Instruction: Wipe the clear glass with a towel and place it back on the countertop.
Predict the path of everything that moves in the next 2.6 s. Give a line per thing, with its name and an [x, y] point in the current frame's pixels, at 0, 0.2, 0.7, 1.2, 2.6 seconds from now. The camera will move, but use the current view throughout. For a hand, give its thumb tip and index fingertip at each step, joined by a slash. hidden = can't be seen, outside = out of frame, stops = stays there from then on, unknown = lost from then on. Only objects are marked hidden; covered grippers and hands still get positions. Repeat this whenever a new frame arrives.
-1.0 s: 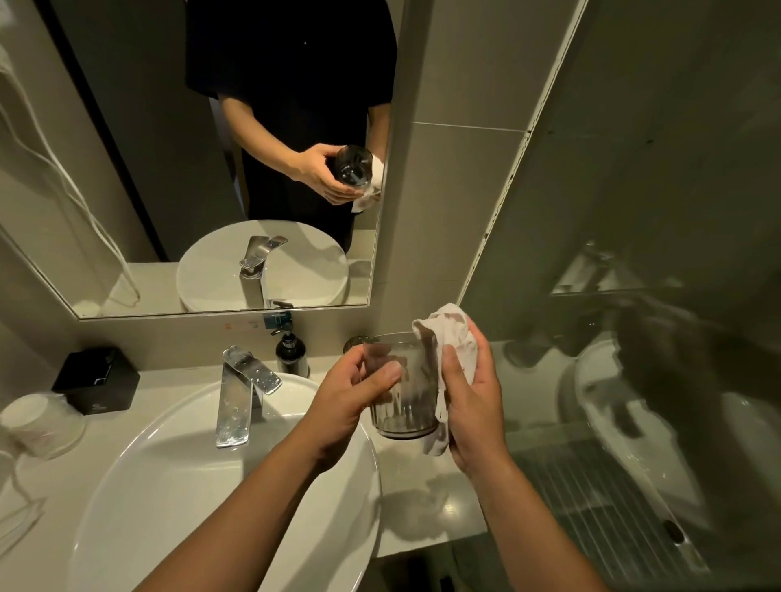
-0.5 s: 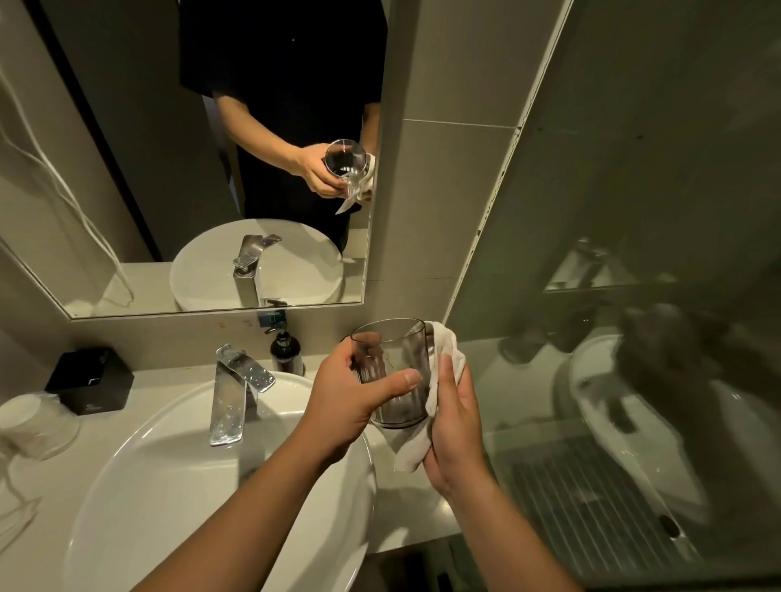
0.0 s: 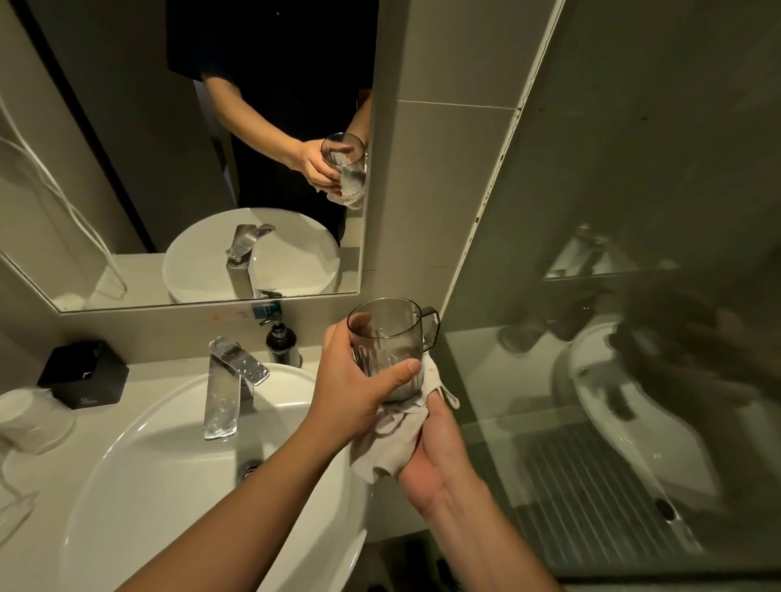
clear glass mug with handle: [388, 347] [384, 356] [387, 396] [408, 344] [394, 340]
small white towel: [398, 427] [405, 458] [425, 472] [432, 473] [432, 473]
left hand: [414, 365]/[373, 317] [410, 374]/[370, 327] [397, 426]/[379, 367] [415, 376]/[405, 321] [389, 355]/[380, 326]
right hand: [424, 378]/[386, 378] [422, 402]/[393, 403] [417, 439]/[425, 400] [413, 371]/[414, 327] [405, 360]/[404, 330]

